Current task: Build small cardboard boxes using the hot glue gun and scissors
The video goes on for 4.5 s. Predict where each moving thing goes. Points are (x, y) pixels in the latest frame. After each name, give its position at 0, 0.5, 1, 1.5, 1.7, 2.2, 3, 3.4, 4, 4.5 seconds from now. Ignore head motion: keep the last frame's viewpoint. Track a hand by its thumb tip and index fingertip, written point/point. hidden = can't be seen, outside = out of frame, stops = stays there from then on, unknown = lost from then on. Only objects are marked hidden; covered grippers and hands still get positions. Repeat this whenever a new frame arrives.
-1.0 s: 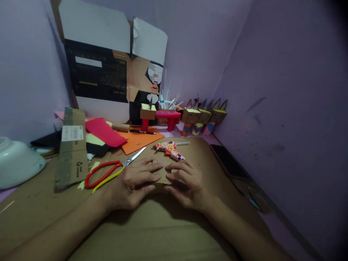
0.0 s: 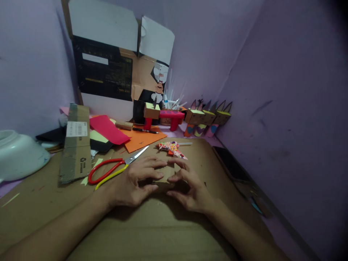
small brown cardboard box: (164, 177) (164, 178) (165, 175) (166, 177) (166, 179) (155, 163) (142, 149) (145, 156) stops
colorful patterned hot glue gun: (172, 148) (172, 148) (172, 148) (172, 148) (172, 148) (172, 148) (172, 148) (179, 142) (184, 159) (188, 155)
left hand: (154, 185)/(164, 180) (156, 186)/(164, 180) (158, 186)/(163, 173) (163, 183)/(166, 161) (161, 184)/(168, 163) (154, 166)/(154, 150) (143, 157)/(135, 131) (144, 159)/(139, 138) (146, 162)/(139, 139) (146, 163)/(139, 141)
right hand: (168, 194)/(170, 183) (168, 193)/(171, 184) (166, 192)/(172, 178) (172, 182)/(174, 165) (172, 186)/(173, 166) (175, 153)/(174, 159) (180, 150)/(185, 156) (175, 149)/(177, 150) (182, 171)/(182, 174) (186, 167)/(183, 166)

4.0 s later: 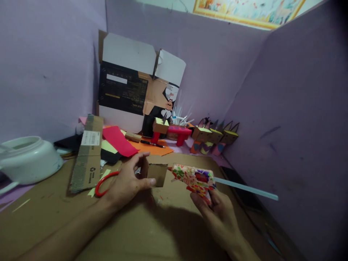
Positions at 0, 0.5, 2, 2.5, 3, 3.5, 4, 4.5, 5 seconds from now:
small brown cardboard box: (155, 173) (156, 174) (153, 173) (167, 190) (170, 191) (170, 188) (165, 185) (152, 180) (158, 183)
colorful patterned hot glue gun: (195, 179) (199, 175) (188, 185) (185, 164) (195, 169) stops
black pen: (153, 144) (153, 144) (153, 144) (153, 144) (153, 144) (153, 144) (153, 144) (153, 144) (166, 134)
left hand: (157, 178)/(150, 154) (156, 180)/(150, 155) (157, 181)/(152, 156) (166, 201)/(165, 171) (164, 204)/(167, 179) (162, 199)/(169, 188) (158, 199)/(164, 182) (155, 184)/(152, 165) (155, 193)/(152, 159)
right hand: (193, 192)/(191, 195) (196, 188)/(193, 186) (189, 197)/(190, 207) (187, 168)/(188, 173) (188, 191)/(189, 179) (176, 203)/(175, 193) (176, 152)/(176, 153) unknown

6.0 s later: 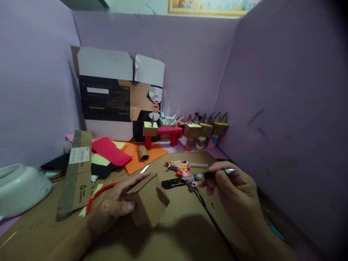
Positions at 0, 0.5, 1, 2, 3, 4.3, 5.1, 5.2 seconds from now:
small brown cardboard box: (150, 202) (150, 212) (143, 188) (149, 194) (147, 200) (155, 198) (154, 201) (154, 201)
black pen: (198, 178) (195, 181) (209, 189) (181, 203) (179, 197) (193, 199) (180, 190) (179, 191)
left hand: (134, 205)/(148, 175) (134, 217)/(149, 181) (130, 187)/(139, 169) (142, 195)/(147, 169) (151, 189)/(151, 170) (159, 190)/(149, 172) (157, 200)/(152, 177) (154, 204)/(151, 178)
right hand: (215, 172)/(210, 170) (211, 176)/(207, 173) (210, 163)/(197, 172) (176, 200)/(174, 207) (181, 196)/(171, 191) (181, 191)/(174, 196) (176, 200)/(173, 193) (175, 201)/(172, 195)

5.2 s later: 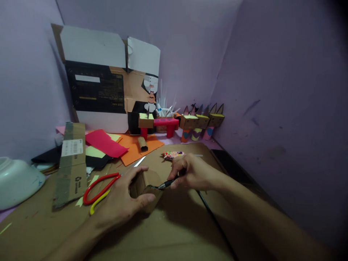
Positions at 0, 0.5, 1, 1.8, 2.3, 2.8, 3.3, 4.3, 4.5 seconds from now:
small brown cardboard box: (150, 190) (146, 193) (147, 189) (151, 192) (149, 195) (150, 195) (149, 194) (149, 197) (148, 201)
black pen: (174, 180) (164, 189) (175, 172) (168, 202) (167, 208) (167, 211) (168, 206) stops
left hand: (150, 193)/(147, 169) (141, 203)/(145, 182) (143, 199)/(144, 177) (144, 205)/(148, 191) (146, 205)/(150, 196) (146, 203)/(147, 198) (146, 204)/(149, 196) (154, 191)/(143, 188) (152, 193)/(142, 188)
right hand: (170, 189)/(167, 183) (163, 197)/(160, 191) (175, 181)/(175, 175) (156, 205)/(151, 197) (159, 204)/(152, 198) (156, 205)/(155, 201) (156, 206)/(157, 204) (155, 207)/(157, 202) (155, 206)/(157, 201)

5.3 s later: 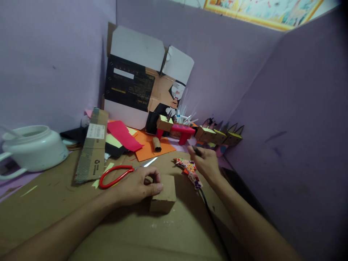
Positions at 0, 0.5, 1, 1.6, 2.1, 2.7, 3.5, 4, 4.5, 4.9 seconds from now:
small brown cardboard box: (163, 194) (164, 192) (168, 189) (169, 198) (175, 186) (168, 190) (165, 180) (179, 183) (168, 190) (175, 192)
black pen: (197, 152) (174, 148) (178, 152) stops
left hand: (163, 187)/(157, 184) (161, 202)/(160, 187) (164, 190)/(164, 171) (166, 194)/(170, 176) (161, 176)/(163, 166) (164, 192)/(167, 168) (153, 176)/(166, 170) (164, 177)/(160, 161) (173, 191)/(164, 165) (172, 195)/(164, 166)
right hand: (187, 148)/(190, 160) (175, 148)/(175, 146) (166, 218)/(177, 170) (162, 219)/(173, 181) (179, 206)/(183, 164) (175, 221)/(196, 164) (194, 192)/(186, 166) (171, 206)/(189, 165) (176, 194)/(179, 170) (179, 188)/(178, 175)

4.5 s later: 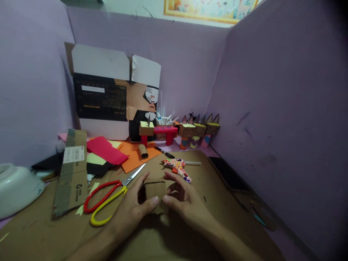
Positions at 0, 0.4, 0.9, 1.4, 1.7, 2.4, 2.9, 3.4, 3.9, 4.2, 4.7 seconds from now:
small brown cardboard box: (156, 196) (162, 196) (159, 194) (159, 201) (160, 202) (155, 197) (149, 194) (150, 191) (152, 194) stops
colorful patterned hot glue gun: (176, 166) (176, 166) (176, 166) (176, 166) (176, 166) (176, 166) (175, 167) (186, 166) (183, 185) (179, 188) (180, 190)
left hand: (159, 196)/(150, 172) (158, 200)/(150, 172) (157, 191)/(151, 172) (162, 201)/(164, 181) unknown
right hand: (162, 198)/(163, 173) (163, 192)/(163, 178) (158, 201)/(166, 173) (160, 201)/(162, 174) (162, 197)/(161, 176) (166, 184)/(165, 175) (174, 175)/(182, 177) (179, 183)/(182, 181) (181, 198)/(175, 191) (180, 200)/(172, 184) (181, 199)/(171, 183)

